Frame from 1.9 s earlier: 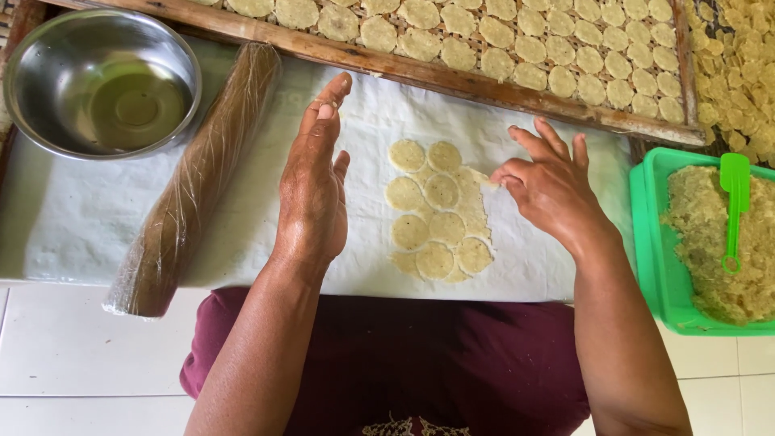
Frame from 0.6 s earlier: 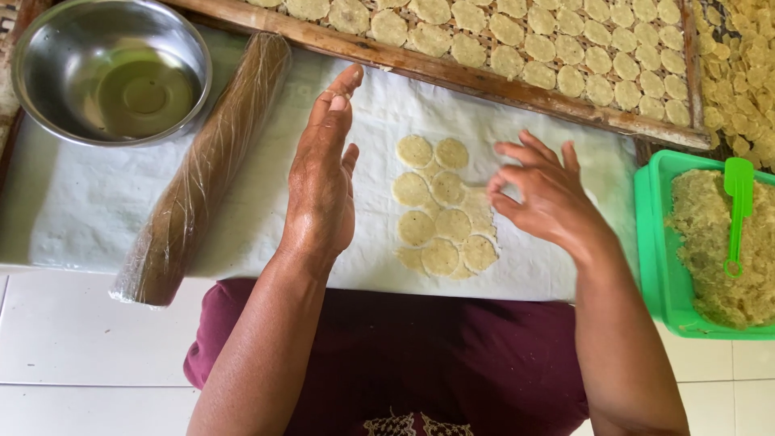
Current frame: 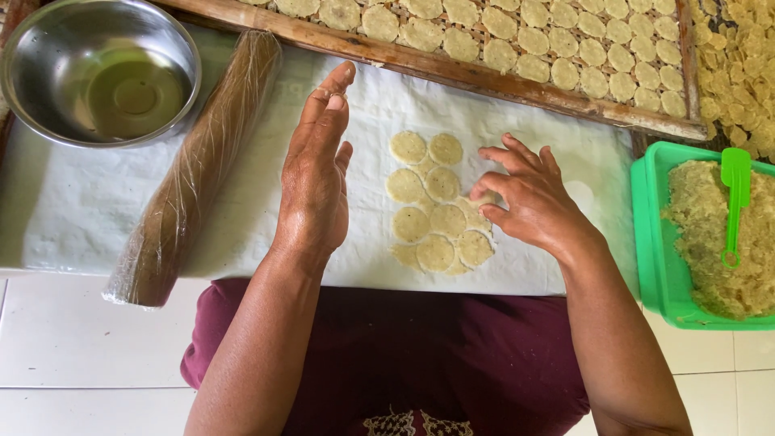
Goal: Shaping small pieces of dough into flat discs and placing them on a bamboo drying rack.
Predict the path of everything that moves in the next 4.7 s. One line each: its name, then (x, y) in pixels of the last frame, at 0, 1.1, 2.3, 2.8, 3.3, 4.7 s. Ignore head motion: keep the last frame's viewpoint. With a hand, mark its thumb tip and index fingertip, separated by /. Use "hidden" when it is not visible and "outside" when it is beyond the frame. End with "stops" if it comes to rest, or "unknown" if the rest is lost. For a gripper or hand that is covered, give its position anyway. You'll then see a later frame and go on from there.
long dough scrap: (477, 211) (532, 167) hidden hidden hidden hidden
left hand: (335, 102)/(348, 68) (338, 101)/(346, 63) (322, 104)/(330, 63) (329, 105)/(340, 63) stops
right hand: (484, 215)/(480, 202) (559, 164)/(561, 153) (421, 88)/(367, 78) (487, 172)/(445, 167) (467, 185)/(430, 172) (474, 179)/(441, 161)

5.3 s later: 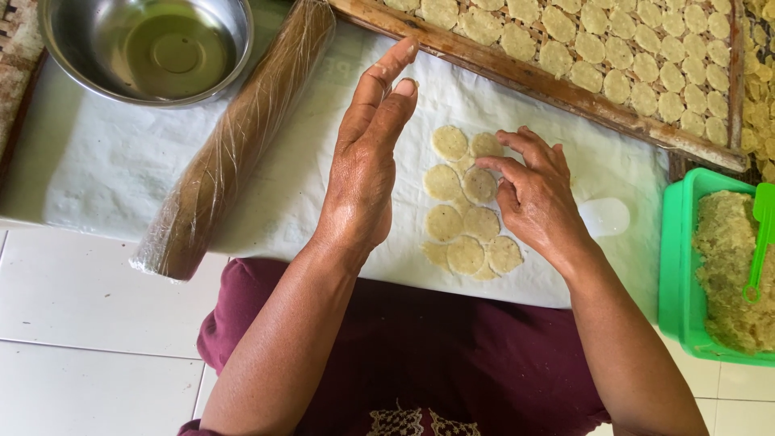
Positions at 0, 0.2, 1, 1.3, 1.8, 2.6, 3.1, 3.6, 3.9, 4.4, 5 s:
small dough scrap: (464, 165) (464, 165) (464, 165) (466, 163) (465, 164) (495, 164) (558, 170) (556, 168) hidden hidden hidden
right hand: (506, 187)/(479, 166) (495, 188)/(470, 164) (481, 179)/(462, 148) (487, 170)/(474, 139) (467, 171)/(458, 141) (521, 166)/(514, 134) (577, 175)/(579, 148) (611, 175)/(593, 140) (527, 203)/(481, 197) (490, 209)/(455, 206) (477, 223)/(474, 216)

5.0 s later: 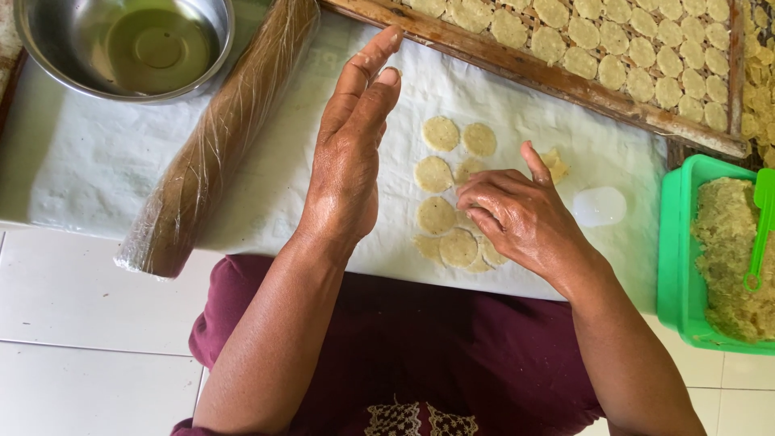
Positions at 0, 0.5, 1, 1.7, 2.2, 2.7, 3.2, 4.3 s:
small dough scrap: (459, 196) (476, 204) (460, 191) (534, 161) (552, 157) hidden hidden hidden
right hand: (470, 215)/(468, 208) (486, 209)/(483, 188) (473, 191)/(454, 175) (544, 160)/(540, 133) (581, 165)/(562, 156) (563, 224)/(527, 206) (516, 294)/(487, 272) (502, 290)/(490, 276)

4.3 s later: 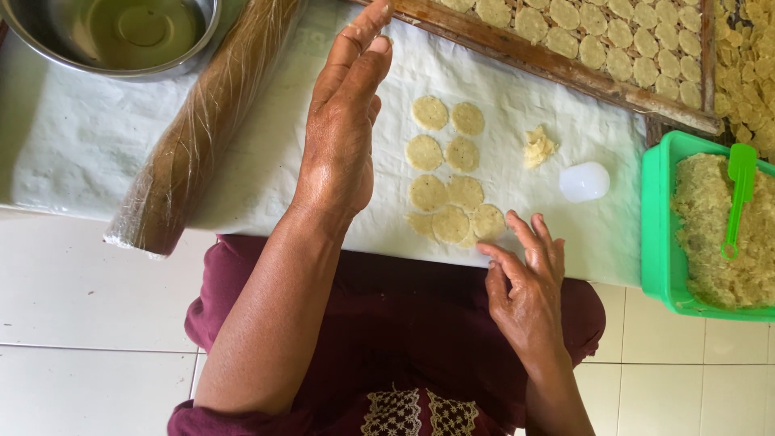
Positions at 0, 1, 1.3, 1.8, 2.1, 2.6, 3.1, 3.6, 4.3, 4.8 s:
small dough scrap: (470, 240) (477, 230) (473, 225) (469, 264) (567, 171) (551, 147) hidden hidden hidden hidden
small dough scrap: (419, 223) (419, 223) (419, 223) (419, 223) (419, 223) (419, 223) (419, 223) (426, 228) (554, 148) (553, 140)
right hand: (494, 264)/(481, 250) (501, 244)/(485, 232) (481, 242)/(475, 227) (481, 276)/(484, 273) (596, 178)/(599, 163) (559, 153)/(566, 152) (499, 208)/(458, 191) (442, 228)/(419, 224) (579, 156)/(565, 145) (574, 137)/(570, 128)

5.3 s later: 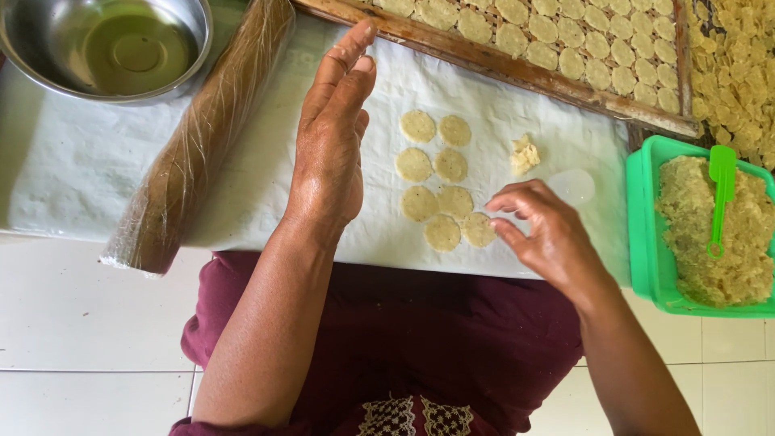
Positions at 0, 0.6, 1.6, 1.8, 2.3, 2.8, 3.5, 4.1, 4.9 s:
round dough disc: (478, 229) (476, 227) (487, 224) (497, 218) (516, 219) (498, 196) (470, 193) outside outside
left hand: (362, 66)/(367, 26) (361, 66)/(366, 25) (367, 67)/(369, 25) (373, 70)/(377, 29) (470, 142)/(487, 126) (486, 155)/(502, 142) (461, 148)/(459, 117) (336, 90)/(332, 32) (297, 78)/(300, 24)
right hand: (492, 226)/(491, 208) (471, 243)/(483, 224) (497, 222)/(492, 194) (520, 208)/(508, 188) (553, 211)/(545, 178) (560, 208)/(550, 172) (487, 200)/(489, 160) outside outside

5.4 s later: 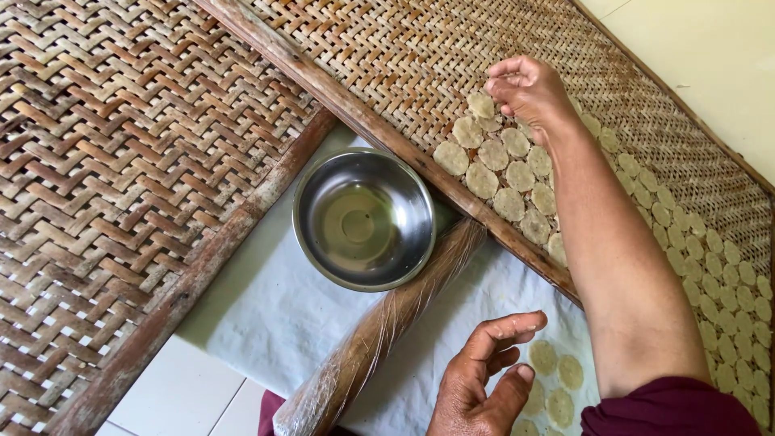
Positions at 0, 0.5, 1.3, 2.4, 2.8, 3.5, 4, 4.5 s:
round dough disc: (482, 104) (477, 107) (482, 103) (496, 96) (487, 98) (490, 93) (496, 58) (508, 78)
left hand: (526, 371)/(538, 324) (529, 377)/(543, 330) (534, 380)/(548, 335) (548, 396)/(558, 346) (534, 403)/(556, 349) (537, 413)/(561, 356) stops
right hand: (490, 88)/(492, 75) (470, 109)/(476, 93) (480, 105)/(486, 69) (499, 79)/(499, 46) (483, 69)/(476, 63) (496, 75)/(476, 56) (511, 54)/(501, 34) (519, 68)/(517, 47)

